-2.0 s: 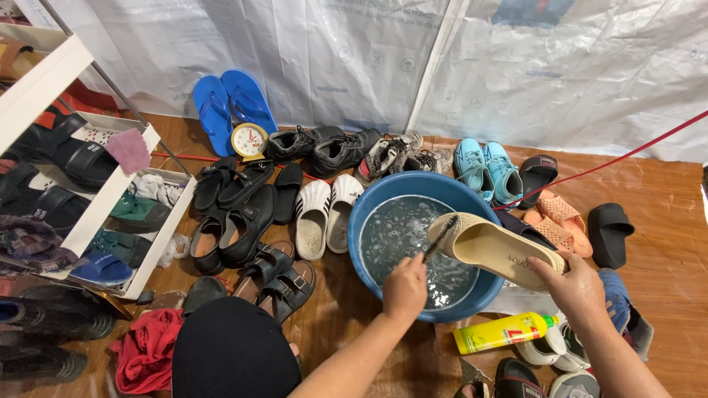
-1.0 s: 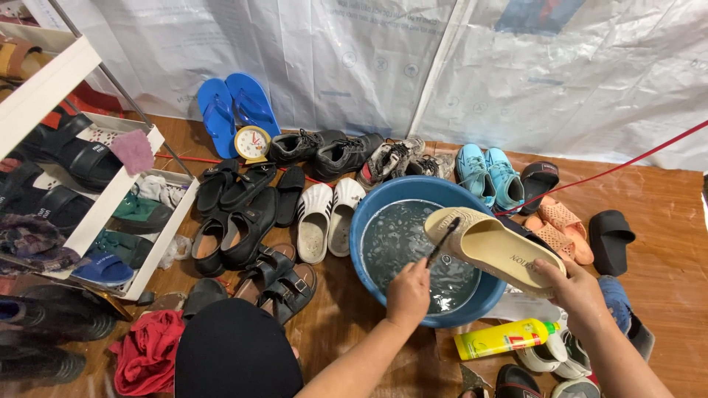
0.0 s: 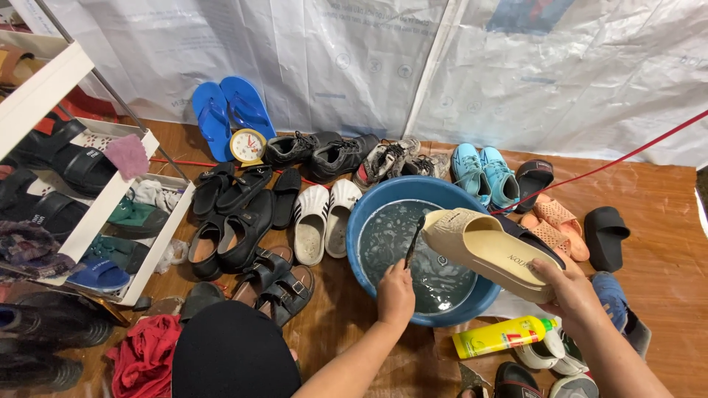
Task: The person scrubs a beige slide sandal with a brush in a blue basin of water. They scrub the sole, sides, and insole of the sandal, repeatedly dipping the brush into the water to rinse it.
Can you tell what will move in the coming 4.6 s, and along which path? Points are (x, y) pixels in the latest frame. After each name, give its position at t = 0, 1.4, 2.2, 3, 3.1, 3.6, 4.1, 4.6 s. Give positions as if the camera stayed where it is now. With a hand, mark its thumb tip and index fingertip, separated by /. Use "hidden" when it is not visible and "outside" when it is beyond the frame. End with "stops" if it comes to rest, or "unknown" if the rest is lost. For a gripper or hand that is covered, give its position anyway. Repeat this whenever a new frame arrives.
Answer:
beige slide sandal: (492, 253) (477, 255) (482, 253) (497, 251) (501, 250) (505, 257) (512, 257) (518, 261)
black toothbrush: (414, 243) (409, 254) (421, 256) (416, 252) (408, 248) (415, 251) (423, 257) hidden
left hand: (406, 274)/(404, 262) (411, 288)/(409, 274) (413, 286)/(409, 273) (392, 266)/(395, 260) (386, 265)/(386, 257) (392, 261)/(390, 262) (402, 266)/(400, 272) (386, 285)/(382, 282)
right hand: (538, 262)/(536, 267) (526, 266)/(522, 279) (528, 268)/(524, 278) (549, 265)/(542, 265) (559, 265)/(550, 276) (561, 269)/(555, 280) (567, 271)/(560, 281) (567, 272)/(574, 280)

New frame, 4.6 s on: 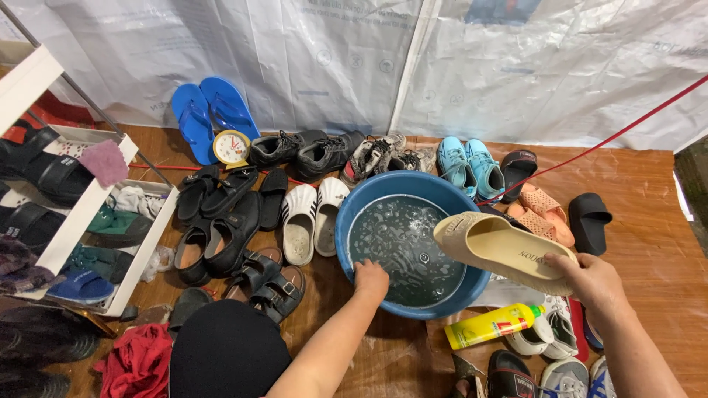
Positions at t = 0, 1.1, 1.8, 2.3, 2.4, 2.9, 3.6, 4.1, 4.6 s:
beige slide sandal: (504, 251) (505, 246) (485, 247) (477, 247) (481, 249) (486, 259) (490, 247) stops
black toothbrush: hidden (414, 239) (444, 248) (440, 250) (427, 247) (417, 249) (436, 243) (430, 245) (413, 257)
left hand: (377, 281)/(373, 278) (389, 252)/(390, 251) (432, 280)/(437, 276) (435, 282)/(443, 280) (426, 277)/(434, 276) (406, 273)/(414, 279) (413, 264)/(415, 262) (408, 267)/(411, 268) (389, 276)/(390, 280)
right hand: (552, 260)/(559, 267) (559, 256)/(555, 272) (539, 256)/(532, 262) (528, 256)/(522, 264) (527, 259)/(521, 266) (533, 263)/(533, 268) (535, 268)/(546, 241) (532, 277)/(542, 232) (531, 274)/(543, 234)

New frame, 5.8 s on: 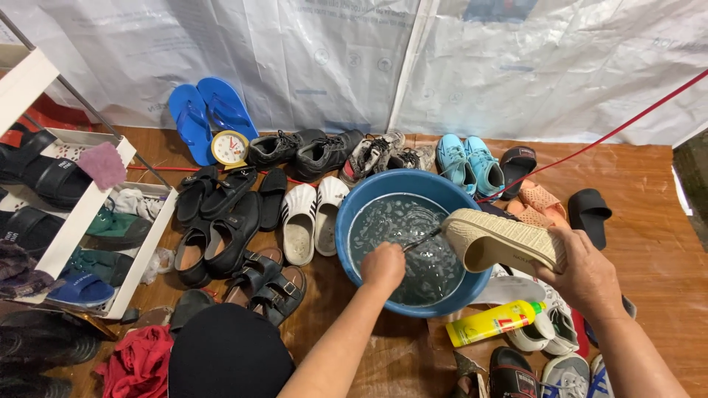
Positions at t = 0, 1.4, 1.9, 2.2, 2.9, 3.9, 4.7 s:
beige slide sandal: (502, 239) (485, 244) (499, 247) (484, 248) (487, 240) stops
black toothbrush: (421, 240) (443, 238) (398, 258) (418, 254) (487, 242) (481, 241) (416, 232)
left hand: (400, 253)/(397, 260) (425, 260)/(427, 265) (379, 272)/(377, 271) (382, 277)/(378, 279) (462, 267)/(462, 259) (458, 267)/(457, 264) (402, 253)/(403, 257)
right hand: (539, 272)/(555, 231) (517, 272)/(549, 212) (534, 276)/(559, 211) (523, 279)/(539, 216) (513, 263)/(545, 205) stops

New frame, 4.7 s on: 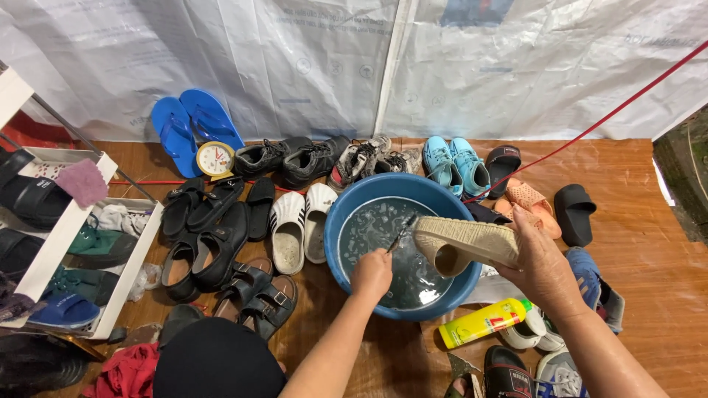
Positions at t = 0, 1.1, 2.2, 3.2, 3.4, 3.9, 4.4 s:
black toothbrush: (400, 234) (439, 237) hidden (433, 239) (443, 239) (437, 238) (427, 231)
left hand: (387, 256)/(388, 260) (422, 262)/(422, 274) (362, 278)/(360, 275) (418, 265)/(420, 259) (428, 262)/(432, 259) (424, 261)/(425, 254) (410, 256)/(411, 252)
right hand: (495, 265)/(517, 205) (500, 262)/(527, 203) (508, 268)/(527, 204) (495, 259)/(529, 198) (496, 258)/(529, 197) (495, 259)/(528, 197) (491, 264)/(517, 203)

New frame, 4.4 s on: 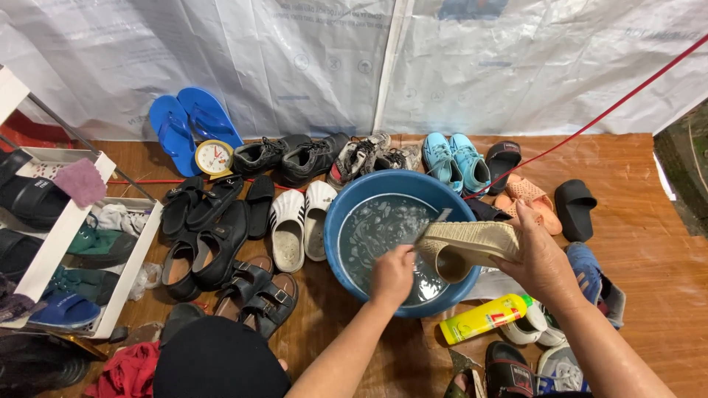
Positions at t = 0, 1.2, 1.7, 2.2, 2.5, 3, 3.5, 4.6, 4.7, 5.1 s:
black toothbrush: (429, 229) (437, 238) (375, 273) (400, 232) (471, 240) (426, 233) (417, 232) (387, 276) (386, 256) (452, 236)
left hand: (412, 255)/(413, 250) (420, 268)/(421, 259) (364, 282)/(362, 284) (383, 252)/(385, 246) (445, 267)/(449, 259) (406, 258)/(409, 253) (400, 256)/(404, 252) (370, 277)/(368, 280) (368, 269)/(370, 270) (428, 265)/(433, 259)
right hand: (494, 262)/(520, 200) (497, 260)/(523, 199) (499, 267)/(522, 201) (501, 266)/(514, 220) (500, 266)/(530, 195) (491, 259)/(523, 197) (492, 259)/(525, 196) (509, 268)/(531, 201) (507, 265)/(532, 197) (493, 255)/(524, 191)

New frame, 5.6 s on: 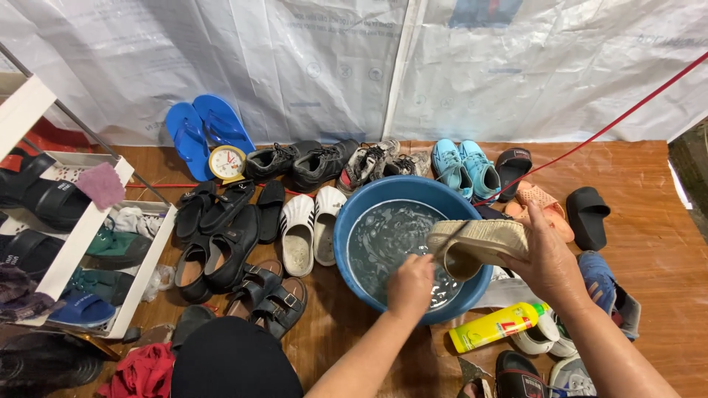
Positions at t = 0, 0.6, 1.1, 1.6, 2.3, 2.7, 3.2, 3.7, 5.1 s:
beige slide sandal: (478, 243) (474, 240) (467, 244) (447, 250) (443, 255) (444, 248) (447, 229) (447, 235) (443, 224)
black toothbrush: (449, 241) (409, 235) (410, 208) (411, 196) (426, 206) (408, 236) (392, 261) (419, 228) (396, 205)
left hand: (428, 265)/(429, 258) (417, 258)/(395, 249) (428, 256)/(407, 230) (425, 250)/(404, 208) (432, 262)/(414, 205) (370, 264)/(367, 263) (374, 270)/(371, 272) (389, 252)/(396, 242) (381, 230)/(382, 220)
right hand: (501, 263)/(527, 196) (506, 264)/(533, 207) (505, 285)/(522, 230) (470, 299)/(512, 251) (450, 281)/(471, 265) (452, 280)/(473, 267) (467, 259)/(486, 241) (472, 261)/(487, 235) (474, 249)/(486, 219)

